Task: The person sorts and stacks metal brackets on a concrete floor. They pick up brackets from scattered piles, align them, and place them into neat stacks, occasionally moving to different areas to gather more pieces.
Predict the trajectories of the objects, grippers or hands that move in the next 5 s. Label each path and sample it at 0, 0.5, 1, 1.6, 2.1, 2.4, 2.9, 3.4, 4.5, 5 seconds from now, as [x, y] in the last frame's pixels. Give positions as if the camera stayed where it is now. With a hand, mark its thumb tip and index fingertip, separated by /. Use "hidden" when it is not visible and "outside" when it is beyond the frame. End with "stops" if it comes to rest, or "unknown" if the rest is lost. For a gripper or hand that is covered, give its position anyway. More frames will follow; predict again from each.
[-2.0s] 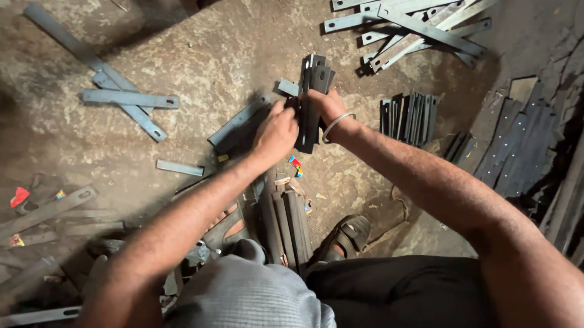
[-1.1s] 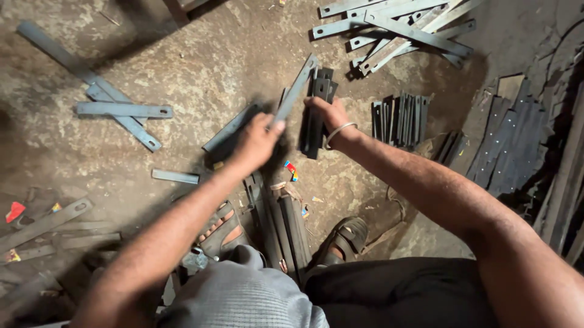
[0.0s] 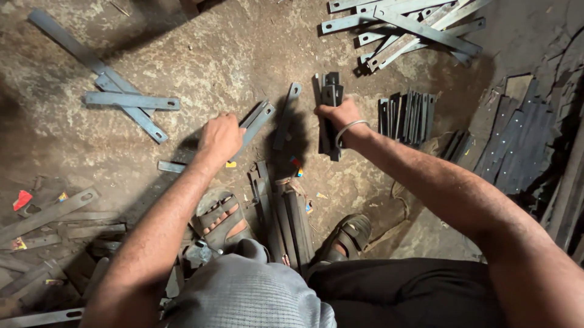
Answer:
bundle of short dark brackets: [329, 116] [315, 112] [316, 132] [325, 131] [318, 131] [328, 131] [333, 124] [323, 127] [419, 226] [444, 181]
short steel bracket: [248, 123] [290, 105] hidden hidden hidden hidden hidden hidden hidden hidden
short steel bracket: [253, 129] [253, 129] [253, 129] [252, 132] [305, 130] hidden hidden hidden hidden hidden
short steel bracket: [287, 116] [287, 116] [287, 116] [287, 116] [287, 116] [287, 116] [284, 105] [316, 120] hidden hidden
left hand: [244, 129]/[229, 125] [298, 130]/[292, 121] [300, 149]/[296, 142] [260, 135]/[253, 135] [311, 142]/[309, 120] [311, 139]/[306, 128] [284, 123]/[277, 122] [311, 139]/[303, 144] unknown
right hand: [317, 110]/[322, 112] [305, 108]/[306, 110] [302, 132]/[305, 131] [310, 127]/[316, 128] [310, 126]/[307, 126] [318, 128]/[319, 128] [321, 119]/[327, 121] [310, 120]/[310, 122] [412, 213]/[411, 212] [427, 166]/[449, 183]

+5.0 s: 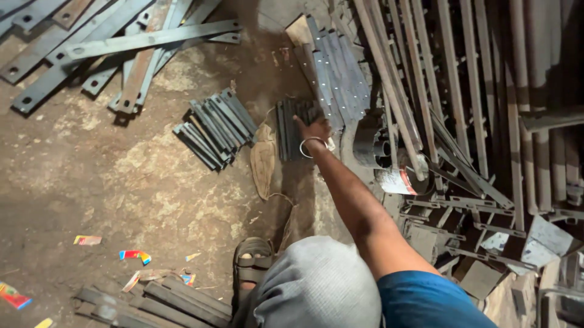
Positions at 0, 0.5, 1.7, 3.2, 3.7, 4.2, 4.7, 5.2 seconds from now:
bundle of short dark brackets: [308, 123] [300, 126] [252, 134] hidden hidden hidden hidden hidden
blue-grey slotted bracket: hidden hidden outside [316, 148] [305, 143] [294, 148] [312, 152] hidden
long steel bracket: [151, 39] [151, 39] [151, 39] [151, 39] [151, 39] [151, 39] [181, 56] [197, 52]
right hand: [293, 119]/[322, 115] [295, 121]/[315, 119] [147, 241]/[124, 227] [313, 129]/[319, 122] [299, 140]/[315, 118] [287, 145]/[303, 130] [321, 89]/[337, 67] [194, 55]/[201, 58]

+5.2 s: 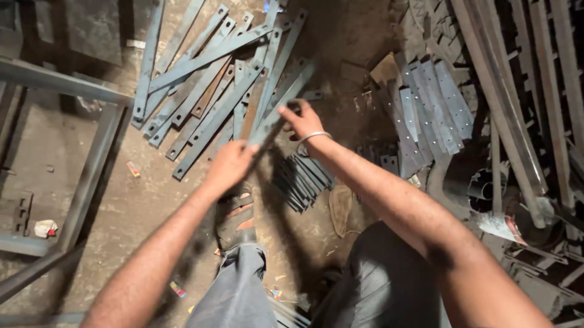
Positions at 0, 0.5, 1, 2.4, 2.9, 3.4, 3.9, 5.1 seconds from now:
long steel bracket: [281, 105] [298, 113] [279, 90] hidden hidden hidden hidden hidden
long steel bracket: [219, 119] [196, 120] [162, 96] hidden hidden hidden hidden hidden
bundle of long steel brackets: hidden hidden hidden [91, 224] [97, 215] [94, 222] [68, 226] [81, 235]
long steel bracket: hidden hidden hidden [223, 125] [212, 175] [137, 207] hidden hidden
long rusty bracket: [253, 109] [253, 109] hidden hidden hidden hidden [171, 247] outside
left hand: [257, 149]/[249, 153] [209, 131]/[199, 127] [169, 144]/[161, 139] [81, 210]/[88, 207] [89, 197]/[95, 198] [57, 265]/[94, 206] [59, 214]/[87, 206] [84, 225]/[101, 213]
right hand: [279, 111]/[285, 108] [290, 112]/[292, 110] [254, 129]/[253, 122] [236, 162]/[216, 152] [215, 166]/[207, 157] [148, 214]/[137, 194] [176, 262]/[162, 261] [103, 235]/[71, 217]

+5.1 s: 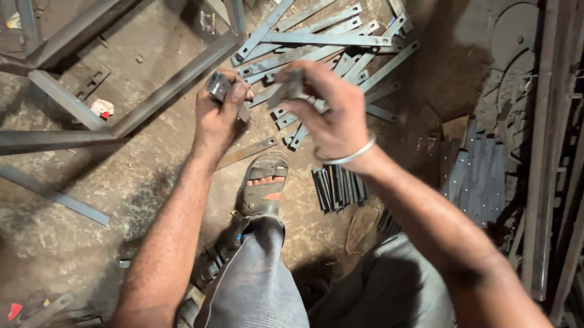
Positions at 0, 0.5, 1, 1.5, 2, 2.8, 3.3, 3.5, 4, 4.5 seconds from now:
bundle of long steel brackets: [226, 95] [234, 95] [225, 92] [217, 94] [206, 92] [207, 93] [219, 87] [215, 87] [218, 85] [209, 90]
long steel bracket: [287, 88] [239, 101] hidden hidden hidden hidden hidden hidden hidden hidden
long blue-grey bracket: hidden hidden [326, 96] [307, 118] [233, 146] [227, 139] stops
long blue-grey bracket: hidden hidden hidden hidden [323, 99] [293, 114] [237, 147] [232, 148] stops
long steel bracket: hidden hidden [377, 82] [377, 82] [377, 82] [377, 82] [377, 82] [377, 82] [342, 107] [253, 146]
left hand: [244, 89]/[244, 90] [259, 98]/[253, 86] [245, 75]/[235, 92] [238, 75]/[232, 87] [230, 84]/[221, 88] [226, 79]/[218, 87] [242, 74]/[234, 81] [236, 77]/[229, 83] [238, 78]/[228, 84] [232, 83]/[224, 85]
right hand: [277, 104]/[281, 73] [251, 118]/[252, 96] [330, 121]/[315, 105] [306, 128]/[300, 120] [205, 181]/[192, 171] [288, 130]/[282, 116] [214, 174]/[198, 164] [279, 153]/[271, 147] [311, 129]/[301, 116] [231, 182]/[209, 170]

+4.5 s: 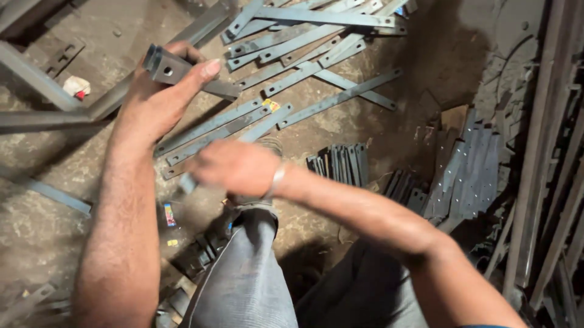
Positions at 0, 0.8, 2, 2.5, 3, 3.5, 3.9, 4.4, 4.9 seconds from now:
bundle of long steel brackets: [188, 75] [212, 77] [156, 70] [177, 64] [167, 69] [164, 66] [163, 68] [163, 61] [176, 61]
long steel bracket: [237, 148] [242, 71] hidden hidden hidden hidden hidden hidden hidden
long steel bracket: [339, 97] [339, 97] [253, 58] [190, 61] hidden hidden hidden hidden hidden
long steel bracket: [315, 68] [315, 68] [315, 68] [315, 68] [304, 65] [284, 83] [249, 50] [228, 141] hidden
left hand: [215, 67]/[205, 69] [247, 89]/[242, 55] [191, 50]/[177, 55] [218, 73]/[183, 35] [207, 52]/[187, 54] [207, 59]/[183, 58] [204, 60]/[183, 60] [200, 56]/[183, 53] [211, 61]/[194, 57]
right hand: [216, 175]/[192, 162] [234, 108]/[239, 57] [245, 67]/[247, 55] [216, 95]/[204, 59] [290, 91]/[284, 71] [288, 90]/[283, 76] [252, 57]/[254, 32] [228, 148]/[207, 140] [325, 86]/[329, 64]

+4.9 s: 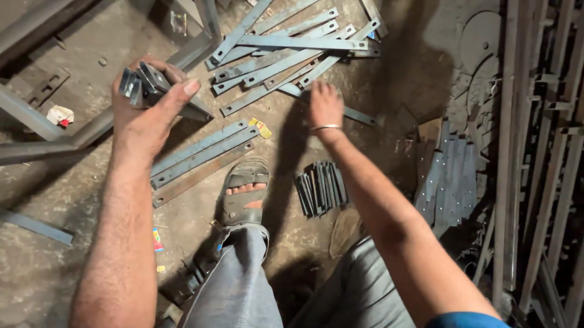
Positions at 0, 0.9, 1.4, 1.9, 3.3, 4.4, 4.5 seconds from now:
bundle of long steel brackets: [160, 88] [155, 98] [147, 101] [141, 103] [148, 90] [160, 89] [158, 88]
long steel bracket: [328, 104] [296, 109] [286, 95] [189, 105] hidden hidden hidden
long brownish steel bracket: [269, 88] [269, 88] [269, 88] [269, 88] [235, 137] hidden hidden
long steel bracket: [297, 57] [297, 57] [297, 57] [297, 57] [297, 57] [296, 75] [316, 56]
left hand: [194, 87]/[177, 84] [192, 92]/[174, 92] [186, 93]/[167, 94] [189, 106]/[172, 86] [184, 85]/[170, 81] [195, 88]/[178, 83] [194, 87]/[177, 80]
right hand: [308, 105]/[311, 84] [300, 116]/[304, 106] [310, 117]/[312, 100] [204, 111]/[203, 97] [246, 119]/[245, 121] [300, 82]/[294, 69] [315, 67]/[316, 52]

